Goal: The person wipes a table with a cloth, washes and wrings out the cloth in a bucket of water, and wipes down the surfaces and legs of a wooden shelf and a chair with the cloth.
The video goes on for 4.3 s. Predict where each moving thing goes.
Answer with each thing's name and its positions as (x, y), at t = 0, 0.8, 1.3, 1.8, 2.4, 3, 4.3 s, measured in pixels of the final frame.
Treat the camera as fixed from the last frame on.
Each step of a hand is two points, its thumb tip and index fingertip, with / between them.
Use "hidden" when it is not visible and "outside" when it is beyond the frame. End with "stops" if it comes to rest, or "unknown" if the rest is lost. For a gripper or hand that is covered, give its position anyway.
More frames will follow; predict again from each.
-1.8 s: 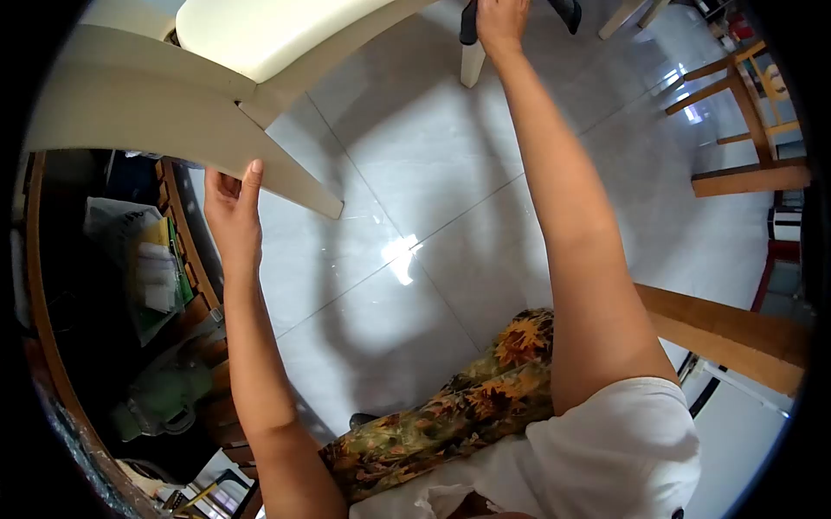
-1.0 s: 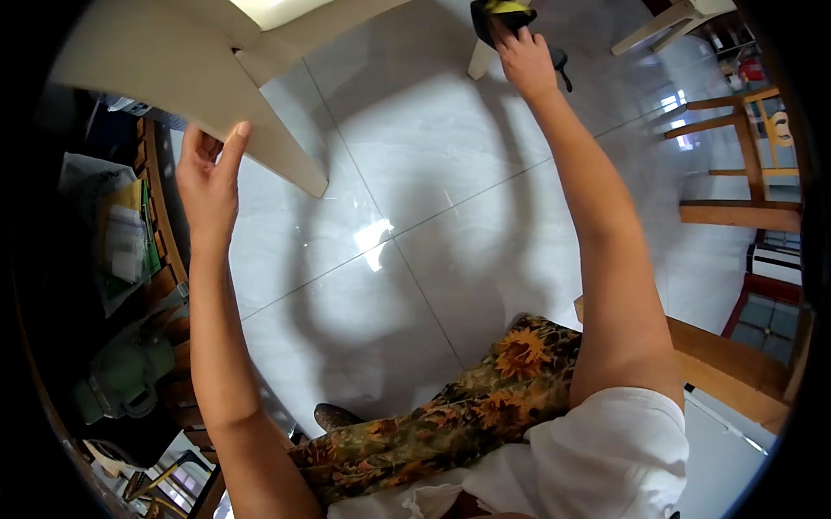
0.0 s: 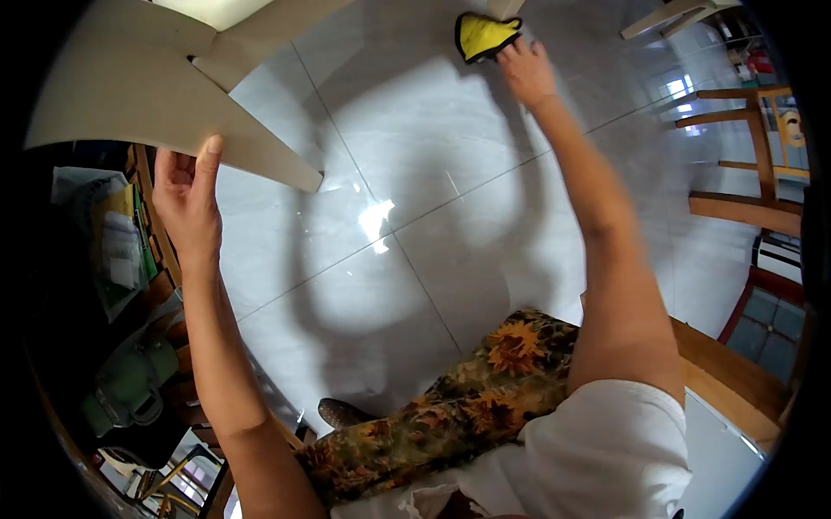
dark grey and yellow cleaning cloth: (487, 35) (485, 41) (557, 16) (542, 47) (467, 103) (471, 83) (470, 92)
left hand: (211, 140)/(203, 119) (216, 141)/(204, 119) (218, 136)/(210, 117) (169, 157)/(169, 136) (169, 155)/(169, 131) (152, 161)/(150, 129) (146, 157)/(151, 132)
right hand: (504, 64)/(500, 55) (508, 68)/(499, 58) outside outside (499, 128)/(480, 99) (485, 111)/(479, 97) (478, 116)/(473, 102)

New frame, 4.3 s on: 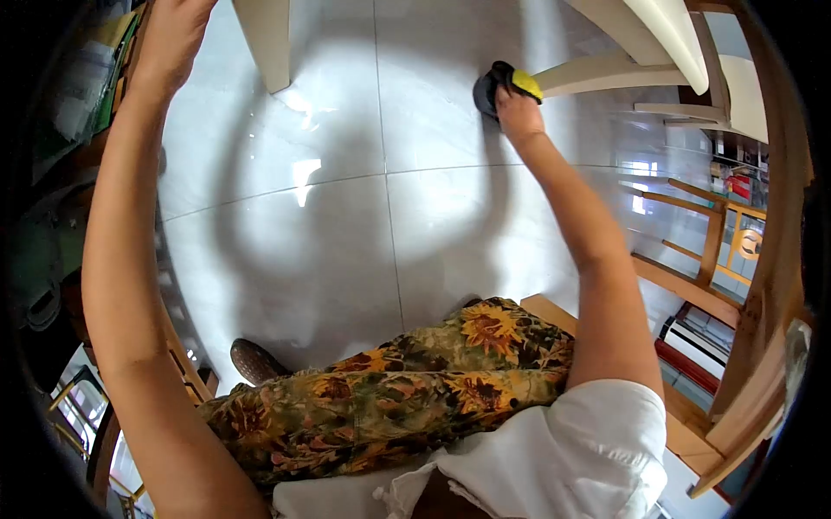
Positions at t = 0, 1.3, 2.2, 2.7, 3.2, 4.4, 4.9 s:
dark grey and yellow cleaning cloth: (505, 86) (656, 86) (594, 89) (590, 88) (589, 87) (528, 13) (527, 9)
right hand: (502, 109)/(502, 95) (649, 78)/(670, 77) (603, 82)/(601, 67) (594, 83)/(605, 64) (596, 81)/(608, 66) (525, 31)/outside (518, 38)/outside

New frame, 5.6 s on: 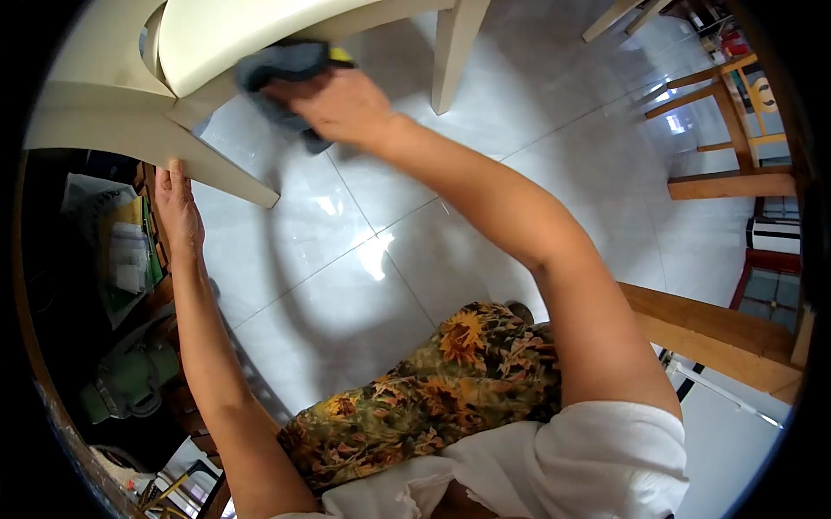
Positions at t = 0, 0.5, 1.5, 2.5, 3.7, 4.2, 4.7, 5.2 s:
dark grey and yellow cleaning cloth: (288, 78) (346, 64) outside (214, 62) (121, 135) (199, 87) (196, 95) outside
left hand: (172, 161)/(179, 145) (176, 162)/(180, 143) (179, 160)/(183, 142) (179, 162)/(180, 141) (189, 165)/(185, 151) (181, 155)/(181, 135) stops
right hand: (305, 103)/(269, 87) (352, 107)/(324, 50) outside (207, 56)/(186, 34) (123, 129)/(122, 51) (141, 60)/(151, 36) (132, 57)/(163, 57) outside

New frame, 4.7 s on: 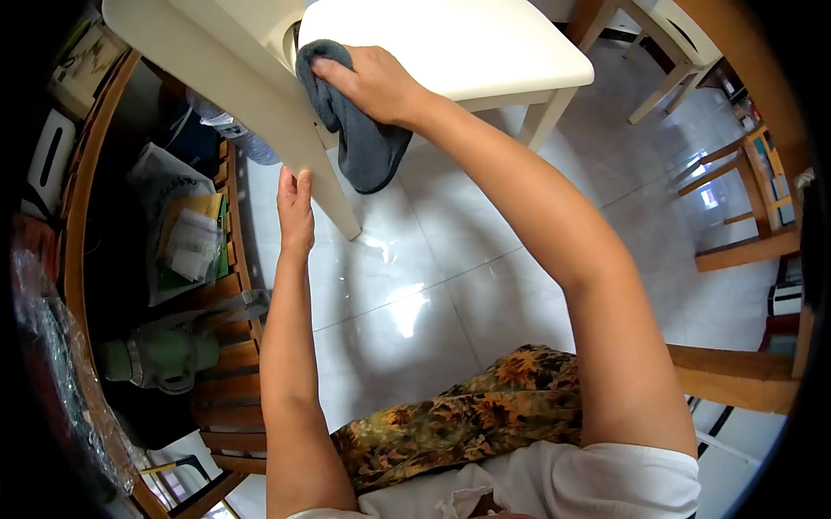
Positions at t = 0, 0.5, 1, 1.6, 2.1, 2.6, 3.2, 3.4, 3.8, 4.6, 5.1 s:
dark grey and yellow cleaning cloth: (357, 123) (470, 51) (539, 51) (552, 154) (556, 136) (621, 211) (623, 340) (627, 342) (761, 359) (782, 208) outside
left hand: (306, 167)/(305, 151) (304, 172)/(302, 157) (302, 171)/(298, 154) (255, 191)/(256, 181) (265, 184)/(258, 173) (304, 167)/(295, 157) (299, 178)/(291, 168) (293, 179)/(285, 171) (299, 164)/(300, 157) (302, 169)/(302, 161) (305, 168)/(305, 163)
right hand: (313, 67)/(326, 79) (460, 71)/(460, 31) (525, 20)/(545, 10) (559, 96)/(570, 81) (533, 147)/(596, 120) (638, 178)/(638, 144) (617, 347)/(623, 340) (616, 353)/(620, 343) (753, 386)/(767, 358) (786, 231)/(800, 185) outside

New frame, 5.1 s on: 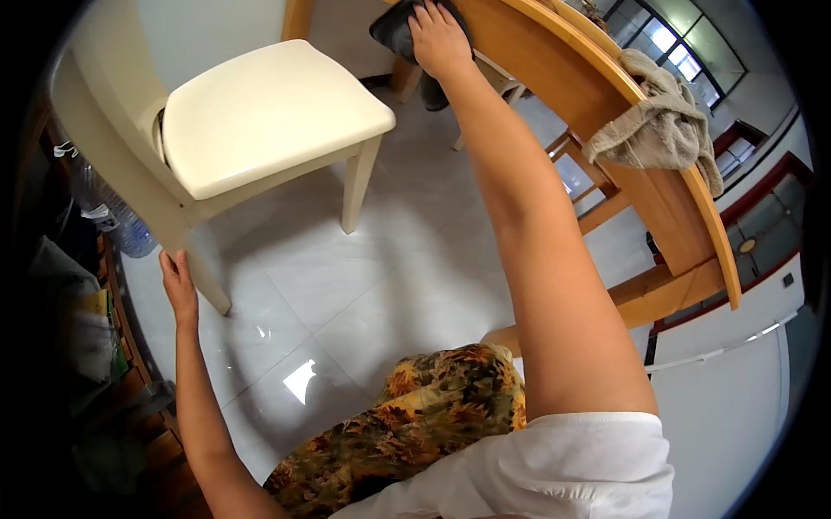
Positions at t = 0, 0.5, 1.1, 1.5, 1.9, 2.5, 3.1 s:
dark grey and yellow cleaning cloth: (410, 36) (499, 102) (467, 65) (463, 109) (467, 81) (454, 25) (327, 82)
right hand: (416, 33)/(415, 12) (520, 109)/(515, 79) (475, 64)/(470, 36) (482, 99)/(482, 96) (493, 38)/(493, 31) (419, 30)/outside (325, 96)/(332, 74)

